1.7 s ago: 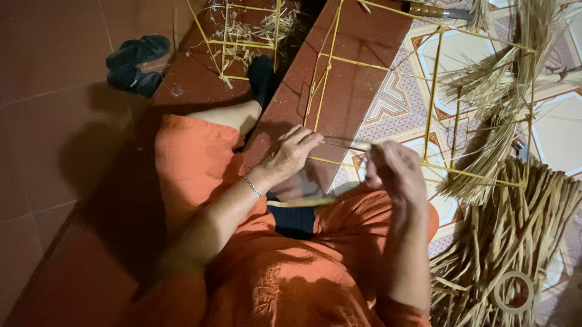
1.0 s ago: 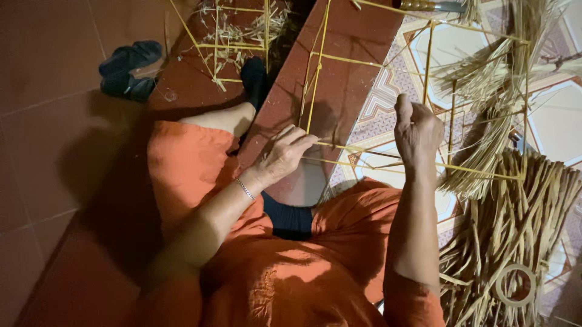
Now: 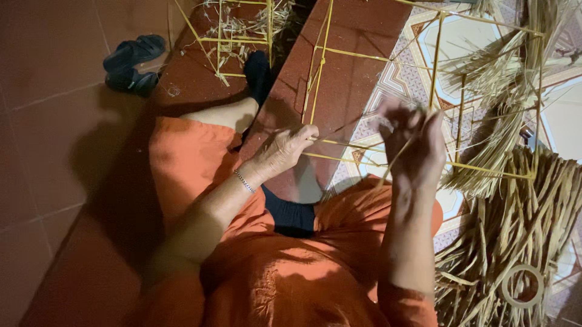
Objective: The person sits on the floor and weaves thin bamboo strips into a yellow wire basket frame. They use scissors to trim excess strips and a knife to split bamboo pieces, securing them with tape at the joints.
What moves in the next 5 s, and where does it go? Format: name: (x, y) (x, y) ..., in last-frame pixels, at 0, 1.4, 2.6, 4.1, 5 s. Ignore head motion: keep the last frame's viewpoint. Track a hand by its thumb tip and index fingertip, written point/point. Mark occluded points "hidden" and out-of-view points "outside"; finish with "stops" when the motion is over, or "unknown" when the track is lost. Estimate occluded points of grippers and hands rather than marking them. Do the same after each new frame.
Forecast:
yellow wire basket frame: (418, 86) (418, 102) (420, 96) (463, 83) (432, 88)
flat tan straw strip: (405, 145) (342, 201) (336, 203) (320, 180) (338, 193)
long pale bamboo strip: hidden hidden hidden (190, 26) (340, 55)
left hand: (309, 142)/(313, 135) (317, 136)/(318, 136) (317, 133)/(316, 132) (282, 99)/(276, 83) (321, 131)/(317, 127)
right hand: (446, 115)/(410, 121) (360, 193)/(362, 191) (440, 235)/(436, 238) (317, 184)/(317, 173) (347, 206)/(346, 213)

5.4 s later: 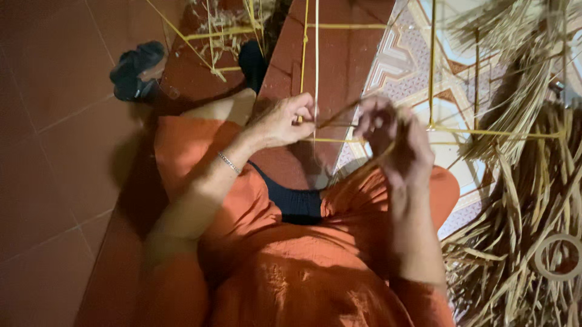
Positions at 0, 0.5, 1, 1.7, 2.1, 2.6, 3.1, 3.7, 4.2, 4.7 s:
yellow wire basket frame: (426, 59) (428, 63) (421, 64) (427, 73) (425, 58) (425, 56) (424, 49) (425, 45) (435, 36) (425, 54)
flat tan straw strip: (387, 150) (367, 41) (320, 72) (320, 80) (313, 67) (316, 82) (307, 140) (323, 183) (374, 139) (367, 98)
long pale bamboo strip: (316, 50) (295, 58) (310, 64) (312, 68) (313, 53) (295, 49) (292, 17) (345, 18) (303, 32) (293, 5)
left hand: (313, 125)/(310, 114) (315, 121)/(312, 118) (313, 118)/(316, 117) (316, 121)/(315, 116) (316, 122)/(316, 121) (315, 125)/(313, 123) (317, 122)/(316, 122) (320, 117)/(322, 108) (316, 125)/(313, 113) (318, 125)/(319, 113)
right hand: (417, 120)/(391, 134) outside/(367, 11) (340, 125)/(338, 137) (312, 149)/(314, 154) (318, 146)/(325, 142) (300, 148)/(305, 144) (300, 154)/(305, 163) (338, 160)/(329, 171) (387, 110)/(377, 125) (394, 64)/(381, 71)

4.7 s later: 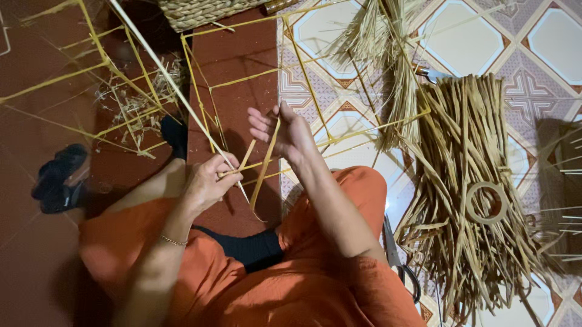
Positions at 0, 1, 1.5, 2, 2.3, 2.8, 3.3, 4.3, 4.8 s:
yellow wire basket frame: (296, 91) (304, 85) (300, 84) (298, 85) (300, 86) (299, 86) (298, 86) (291, 102) (294, 103)
flat tan straw strip: (274, 136) (254, 144) (247, 170) (277, 125) (290, 106) (259, 183) (283, 166) (279, 177) (279, 177)
long pale bamboo strip: (173, 86) (218, 110) (217, 106) (234, 106) (249, 115) (195, 114) (167, 109) (151, 117) (156, 113)
left hand: (240, 175)/(236, 164) (240, 175)/(242, 173) (231, 177)/(234, 166) (237, 182)/(245, 170) (240, 184)/(248, 176) (235, 187)/(232, 157) (234, 174)/(244, 162) (237, 168)/(239, 164) (243, 169)/(248, 160)
right hand: (284, 101)/(275, 111) (258, 178)/(255, 165) (270, 169)/(264, 178) (290, 93)/(271, 104) (307, 86)/(296, 105) (256, 180)/(258, 177) (292, 178)/(293, 175) (409, 140)/(411, 144) (388, 214)/(387, 220)

